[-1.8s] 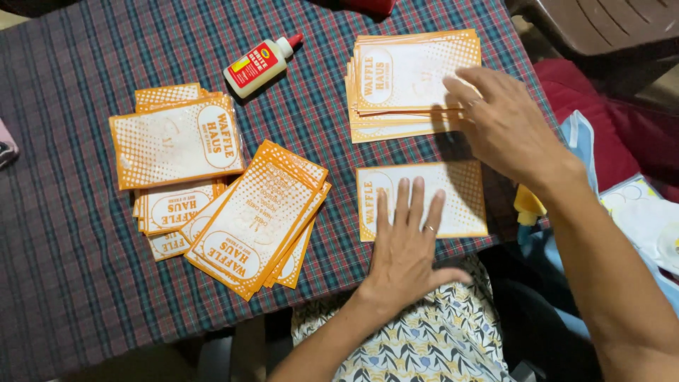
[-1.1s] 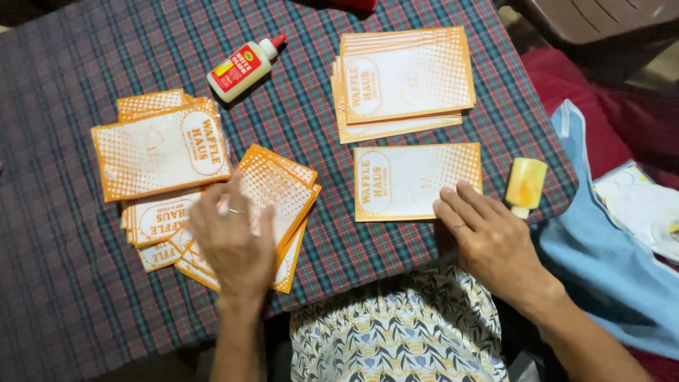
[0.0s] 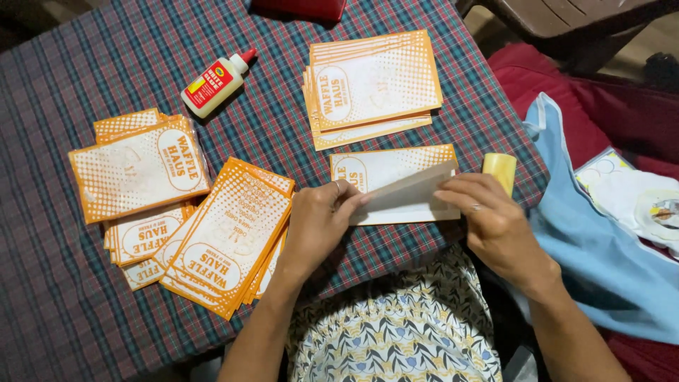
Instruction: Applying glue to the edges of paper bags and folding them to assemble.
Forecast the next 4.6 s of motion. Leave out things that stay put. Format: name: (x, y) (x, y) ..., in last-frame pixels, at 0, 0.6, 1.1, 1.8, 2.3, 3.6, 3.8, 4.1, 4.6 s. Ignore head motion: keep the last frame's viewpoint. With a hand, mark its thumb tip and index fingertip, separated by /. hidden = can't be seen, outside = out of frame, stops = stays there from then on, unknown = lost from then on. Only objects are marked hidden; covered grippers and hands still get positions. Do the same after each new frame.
yellow glue bottle with blue tip: (499, 172) (499, 172) (499, 172) (499, 172) (503, 169) (495, 140) (498, 171) (506, 201) (502, 202)
orange and white paper bag: (395, 186) (395, 188) (393, 188) (396, 187) (396, 188) (396, 171) stops
left hand: (369, 196)/(361, 198) (417, 205)/(411, 207) (424, 194)/(423, 189) (453, 222)/(427, 187) (451, 230)/(415, 196) (441, 232)/(423, 143) (442, 238)/(425, 143) (443, 229)/(417, 158) (430, 214)/(417, 148)
right hand: (470, 200)/(437, 197) (483, 196)/(457, 182) (458, 218)/(458, 211) (468, 198)/(464, 204) (455, 237)/(477, 196) (481, 150)/(508, 128) (491, 177)/(506, 165) (502, 209)/(512, 193) (493, 209)/(512, 194)

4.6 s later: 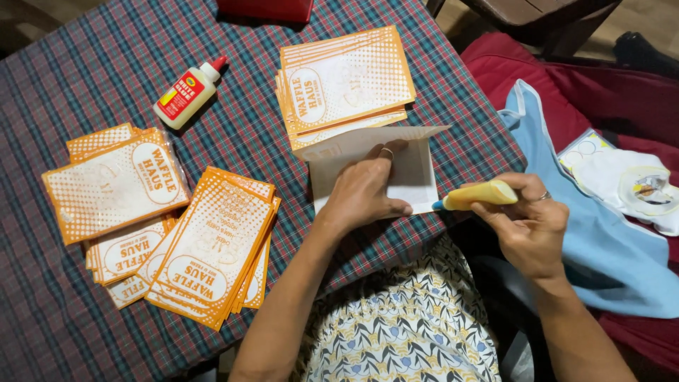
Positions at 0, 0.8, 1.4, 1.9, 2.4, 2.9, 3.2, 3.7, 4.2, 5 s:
yellow glue bottle with blue tip: (478, 196) (354, 224) (470, 175) stops
orange and white paper bag: (373, 173) (377, 170) (374, 183) (373, 181) (372, 182) (373, 182) (373, 184) (374, 185) (374, 185) (234, 250)
orange and white paper bag: (349, 84) (349, 84) (349, 84) (349, 84) (349, 84) (349, 84) (349, 84) (349, 84) (349, 84) (367, 162)
left hand: (414, 213)/(396, 147) (392, 171)/(402, 154) (368, 229)/(362, 218) (353, 224)/(353, 218) (350, 225)/(354, 219) (358, 237)/(357, 225) (360, 232)/(353, 224) (363, 186)/(376, 154) (370, 194)/(305, 161) (224, 255)/(188, 217)
right hand: (475, 203)/(491, 187) (357, 230)/(365, 211) (471, 172)/(484, 140) (435, 208)/(425, 210) (431, 212)/(425, 214) (423, 199)/(418, 186) (434, 211)/(418, 150) (432, 214)/(417, 144) (441, 223)/(415, 133) (434, 196)/(395, 177)

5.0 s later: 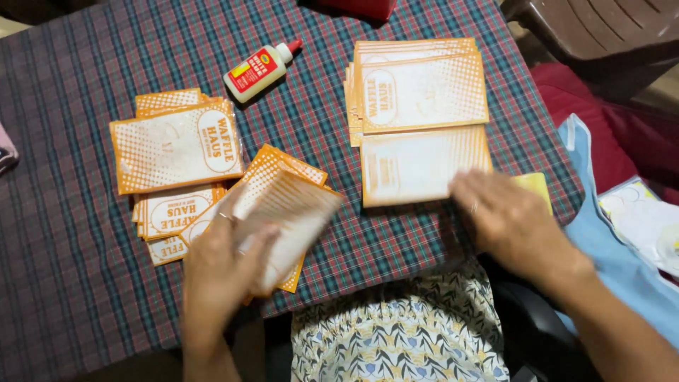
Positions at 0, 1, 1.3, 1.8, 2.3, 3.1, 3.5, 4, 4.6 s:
yellow glue bottle with blue tip: (533, 189) (533, 189) (533, 189) (533, 189) (551, 196) (536, 167) (535, 198) (525, 227) (411, 238)
orange and white paper bag: (281, 228) (267, 219) stops
orange and white paper bag: (426, 166) (428, 195) (429, 197) (425, 198) (423, 191) (424, 188) (424, 187) (424, 198) (429, 193)
left hand: (273, 231)/(243, 188) (409, 227)/(408, 219) (413, 213)/(404, 214) (479, 232)/(475, 226) (465, 202)/(443, 200) (475, 223)/(445, 196) (476, 225)/(456, 168) (463, 211)/(446, 216) (451, 191)/(461, 178)
right hand: (488, 211)/(454, 185) (543, 213)/(547, 203) (526, 227)/(501, 225) (506, 233)/(481, 197) (534, 198)/(545, 178) (519, 169)/(537, 164) (522, 202)/(542, 191) (514, 234)/(530, 219) (402, 242)/(411, 227)

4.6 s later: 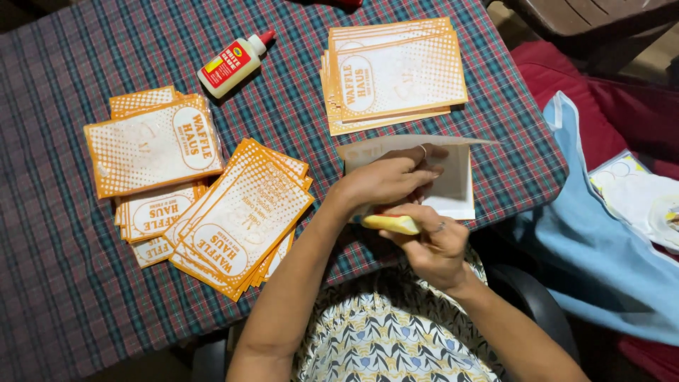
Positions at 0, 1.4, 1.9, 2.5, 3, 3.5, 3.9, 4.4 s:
yellow glue bottle with blue tip: (389, 223) (513, 178) stops
orange and white paper bag: (411, 178) (408, 182) (408, 184) (408, 185) (417, 217) (251, 212) (245, 209) (245, 209)
orange and white paper bag: (402, 76) (402, 76) (402, 76) (402, 76) (398, 77) (405, 172) (402, 184) (409, 182)
left hand: (431, 174)/(442, 160) (376, 222)/(385, 212) (396, 237)/(387, 219) (362, 178)/(354, 149) (403, 259)/(438, 206) (239, 214)/(202, 174) (390, 220)/(387, 202) (393, 216)/(378, 214)
right hand: (383, 229)/(391, 212) (465, 219)/(456, 212) (467, 222)/(457, 151) (466, 223)/(457, 148) (458, 108)/(417, 76) (458, 216)/(428, 188) (459, 220)/(450, 193) (531, 203)/(505, 198)

